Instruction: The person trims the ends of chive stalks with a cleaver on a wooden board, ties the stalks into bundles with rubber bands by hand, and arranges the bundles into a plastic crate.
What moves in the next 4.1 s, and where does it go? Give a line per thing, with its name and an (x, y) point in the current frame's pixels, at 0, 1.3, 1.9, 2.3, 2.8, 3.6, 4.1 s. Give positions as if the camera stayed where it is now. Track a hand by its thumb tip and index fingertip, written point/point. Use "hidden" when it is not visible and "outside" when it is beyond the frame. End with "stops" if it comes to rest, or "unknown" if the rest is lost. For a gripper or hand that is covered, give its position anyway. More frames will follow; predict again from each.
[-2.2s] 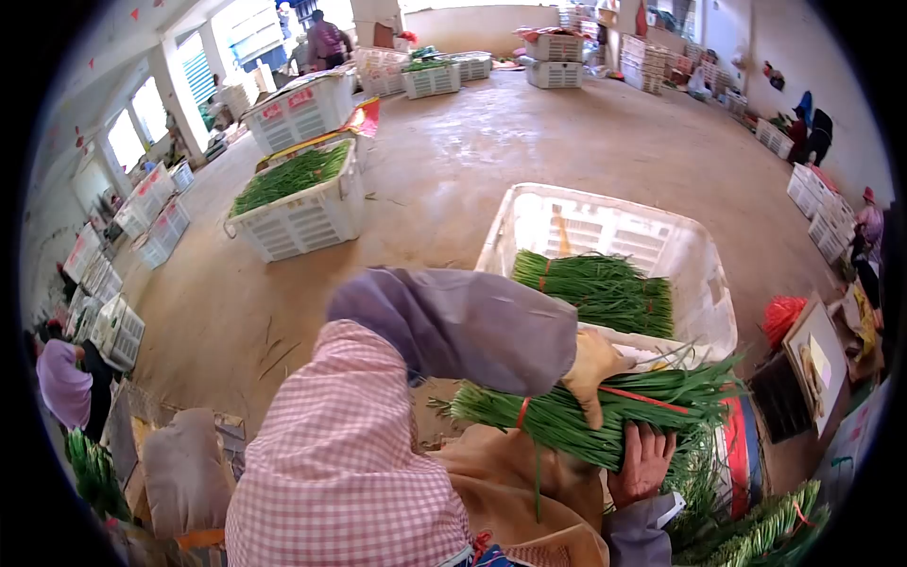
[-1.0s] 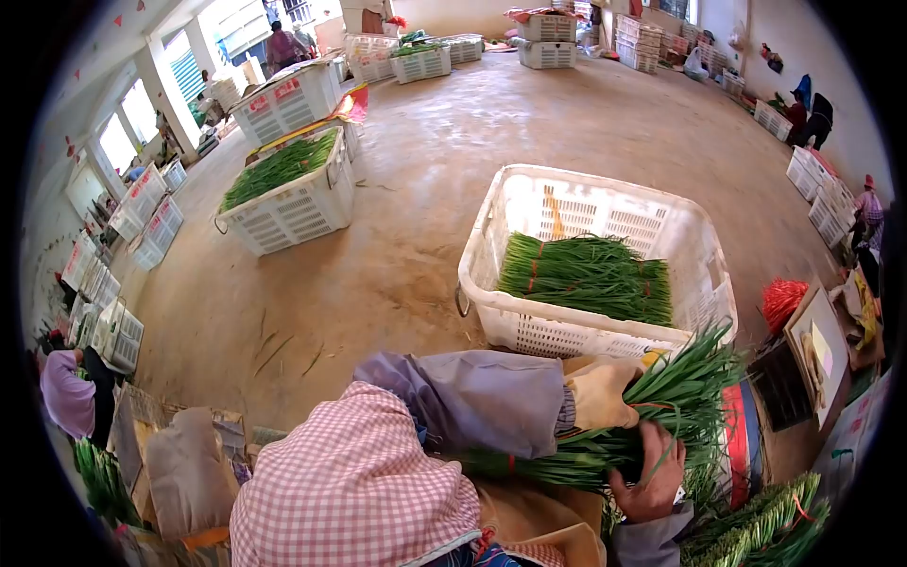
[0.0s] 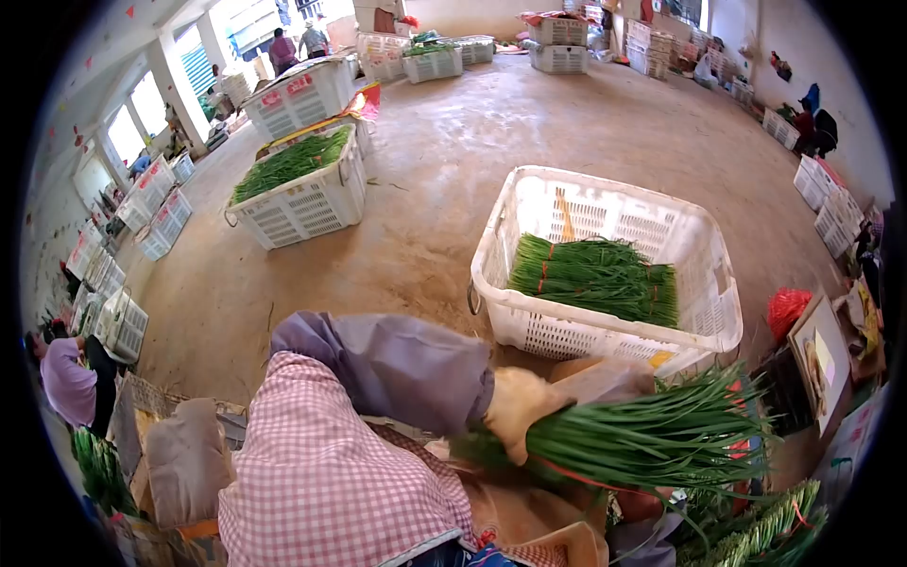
chive bundle tied with red band: (609, 442) (622, 431) (668, 414) (703, 406) (665, 425) (630, 433) (628, 431)
steel cleaver: (664, 506) (664, 506) (664, 506) (664, 506) (664, 506) (651, 511) (678, 494)
left hand: (522, 458)/(572, 399) (572, 435)/(646, 377) (621, 428)/(669, 374) (709, 420)/(741, 391) (680, 441)/(702, 409) (620, 464)/(656, 434) (627, 465)/(658, 429)
right hand: (615, 458)/(630, 436) (601, 455)/(640, 406) (646, 455)/(683, 423) (646, 458)/(678, 424) (632, 431)/(640, 422) (621, 542)/(646, 538) (651, 511)/(652, 512)

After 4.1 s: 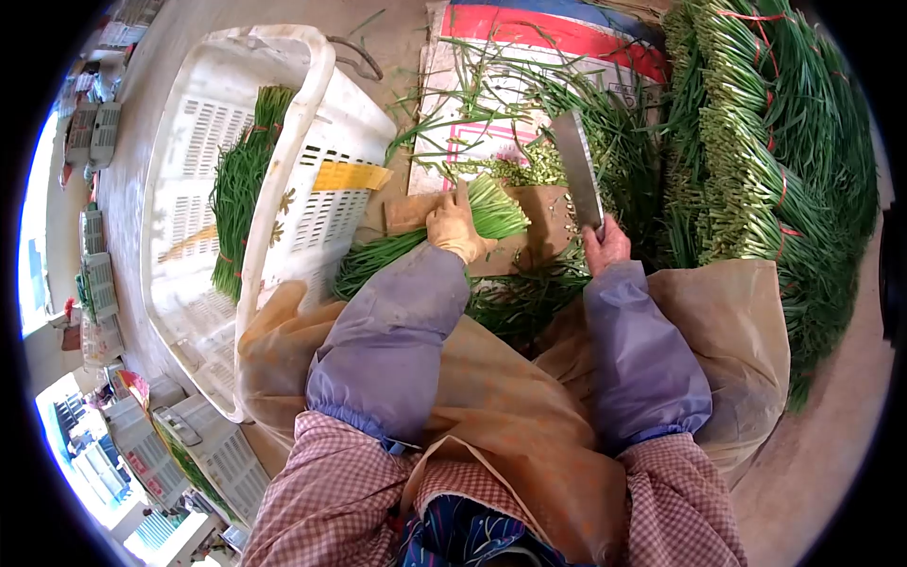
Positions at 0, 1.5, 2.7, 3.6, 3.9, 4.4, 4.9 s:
chive bundle tied with red band: (439, 234) (522, 219) (409, 350) (494, 335) (504, 332) (499, 326) (502, 313)
steel cleaver: (580, 177) (540, 361) stops
left hand: (493, 244)/(458, 179) (564, 305)/(426, 141) (470, 360)/(390, 249) (517, 377)/(442, 271) (519, 365)/(451, 272) (515, 359)/(444, 269) (516, 347)/(448, 260)
right hand: (583, 227)/(587, 222) (474, 309)/(538, 187) (431, 397)/(393, 390) (578, 378)/(569, 381) (712, 369)/(700, 371) (731, 289)/(760, 224) (552, 326)/(650, 280)

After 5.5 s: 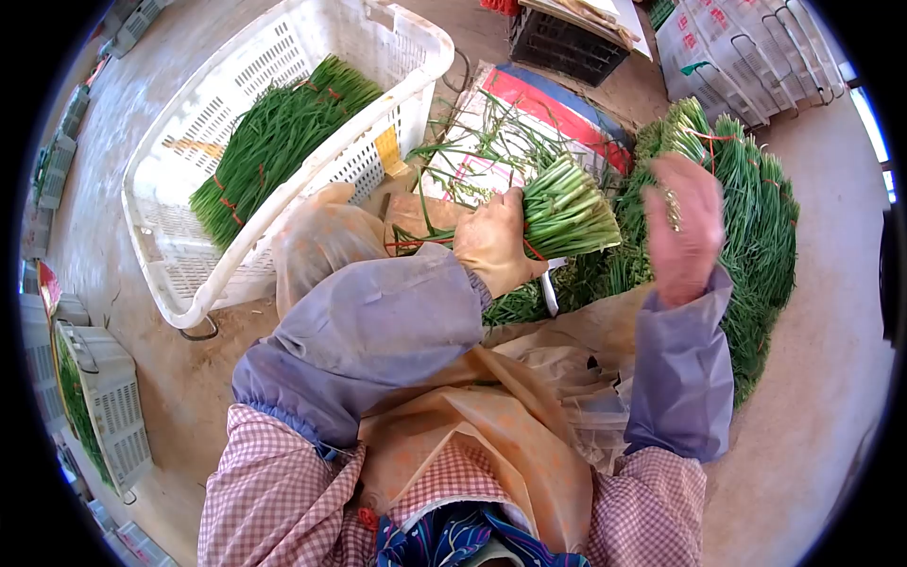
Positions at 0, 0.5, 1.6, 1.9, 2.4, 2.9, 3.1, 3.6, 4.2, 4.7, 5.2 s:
chive bundle tied with red band: (517, 227) (505, 230) (508, 236) (514, 234) (513, 235) (461, 174) (437, 146) (408, 73) (486, 109) (502, 130) (505, 137)
left hand: (543, 263)/(514, 203) (536, 270)/(520, 205) (535, 271)/(520, 211) (540, 271)/(525, 216) (545, 274)/(530, 221) (555, 196)/(520, 149) (535, 186)/(487, 120) (436, 131)/(424, 71) (498, 166)/(466, 57) (527, 174)/(473, 93) (532, 172)/(482, 97)
right hand: (648, 199)/(652, 176) (625, 172)/(618, 173) (553, 231)/(559, 223) (622, 220)/(633, 214) (615, 211)/(617, 206) (567, 214)/(566, 209) (506, 195)/(514, 188) (459, 143)/(478, 128) (494, 183)/(565, 131) (566, 167)/(591, 132) (662, 159)/(653, 162)

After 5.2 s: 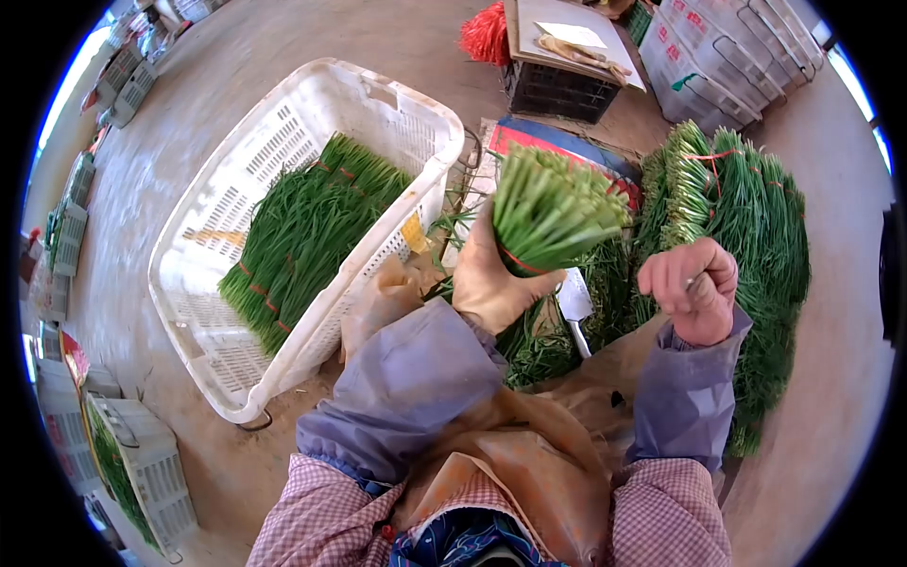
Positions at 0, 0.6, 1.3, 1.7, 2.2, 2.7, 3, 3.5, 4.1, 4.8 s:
chive bundle tied with red band: (539, 255) (439, 249) (319, 235) (157, 237) (356, 216) (362, 226) (356, 238) hidden hidden hidden
chive bundle with long red tie: hidden hidden hidden hidden hidden hidden hidden hidden (695, 463) (690, 501)
left hand: (561, 270)/(505, 196) (307, 216)/(371, 150) (214, 202)/(250, 151) (141, 208)/(151, 164) (403, 208)/(383, 189) (404, 211)/(383, 190) (415, 164)/(405, 148) (628, 399)/(634, 362) (591, 401)/(594, 376) (626, 402)/(632, 375)
right hand: (678, 265)/(670, 267) (582, 329)/(578, 311) (418, 329)/(429, 212) (519, 315)/(518, 297) (512, 368)/(508, 353) (517, 364)/(513, 349) (565, 364)/(562, 344) (747, 409)/(754, 396) (703, 478)/(702, 479) (691, 507)/(690, 487)

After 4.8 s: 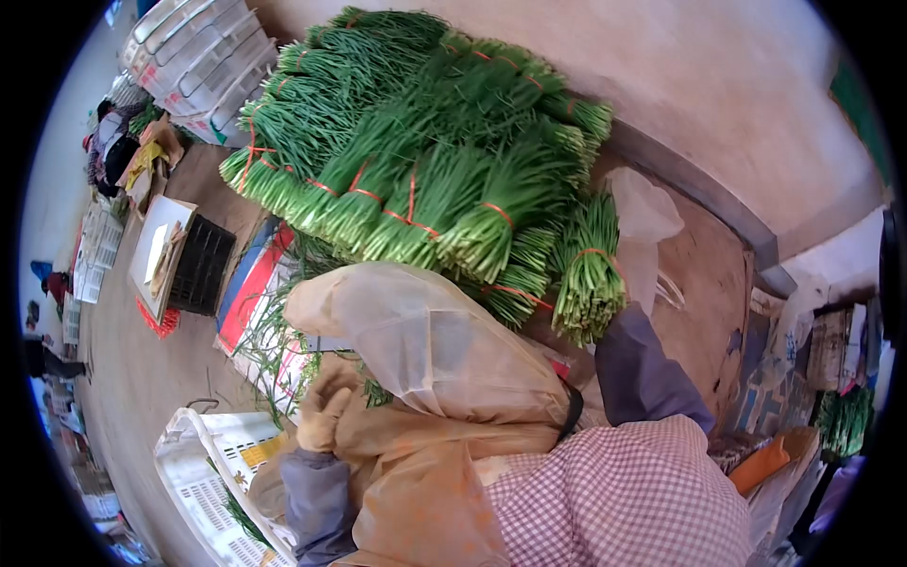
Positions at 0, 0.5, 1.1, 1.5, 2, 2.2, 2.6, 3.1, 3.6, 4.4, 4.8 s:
chive bundle with long red tie: (590, 264) (220, 276) (263, 503) (263, 489) (264, 490) (259, 497) (258, 502) (268, 490) (253, 508) (252, 511) (264, 499)
left hand: (348, 391)/(340, 366) (246, 398)/(264, 299) (326, 565)/(262, 541) (252, 494)/(213, 480) (244, 489)/(222, 479) (245, 490)/(229, 480) (244, 492)/(234, 484) (246, 492)/(235, 483) (243, 502)/(229, 493) (243, 500)/(237, 492) (243, 500)/(240, 489)
right hand: (608, 256)/(577, 253) (287, 343)/(277, 252) (254, 413)/(251, 424) (246, 393)/(247, 398) (277, 493)/(271, 491) (288, 512)/(291, 507) (286, 512)/(293, 513) (292, 516)/(295, 516) (292, 507)/(294, 506) (307, 523)/(261, 512) (304, 455)/(263, 455)

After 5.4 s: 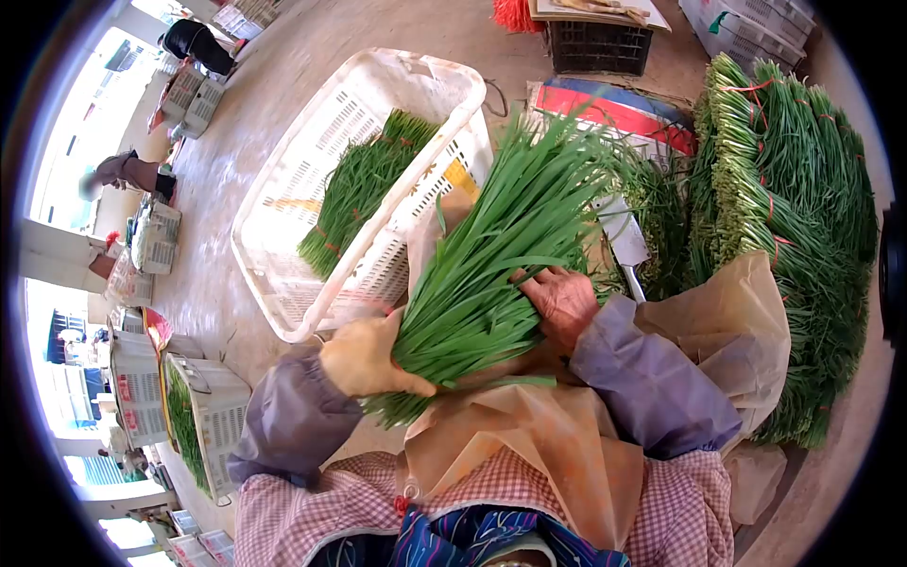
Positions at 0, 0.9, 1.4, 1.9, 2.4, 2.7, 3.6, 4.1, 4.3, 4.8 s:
chive bundle with long red tie: (482, 276) (494, 267) (512, 272) (473, 287) (446, 258) (477, 223) (532, 219) (510, 194) (522, 203) (535, 238)
left hand: (423, 383)/(406, 305) (435, 297)/(468, 248) (432, 332)/(475, 296) (469, 390)/(499, 367) (448, 319)/(439, 238) (480, 245)/(473, 179) (505, 236)/(494, 148) (530, 173)/(548, 167) (537, 204)/(543, 189) (555, 254)/(566, 216)
right hand: (541, 312)/(515, 276) (721, 218)/(724, 202) (683, 266)/(680, 248) (518, 330)/(487, 259) (508, 320)/(513, 249) (539, 300)/(552, 233) (574, 243)/(561, 210) (533, 234)/(511, 233) (525, 281)/(529, 271) (625, 280)/(634, 255)

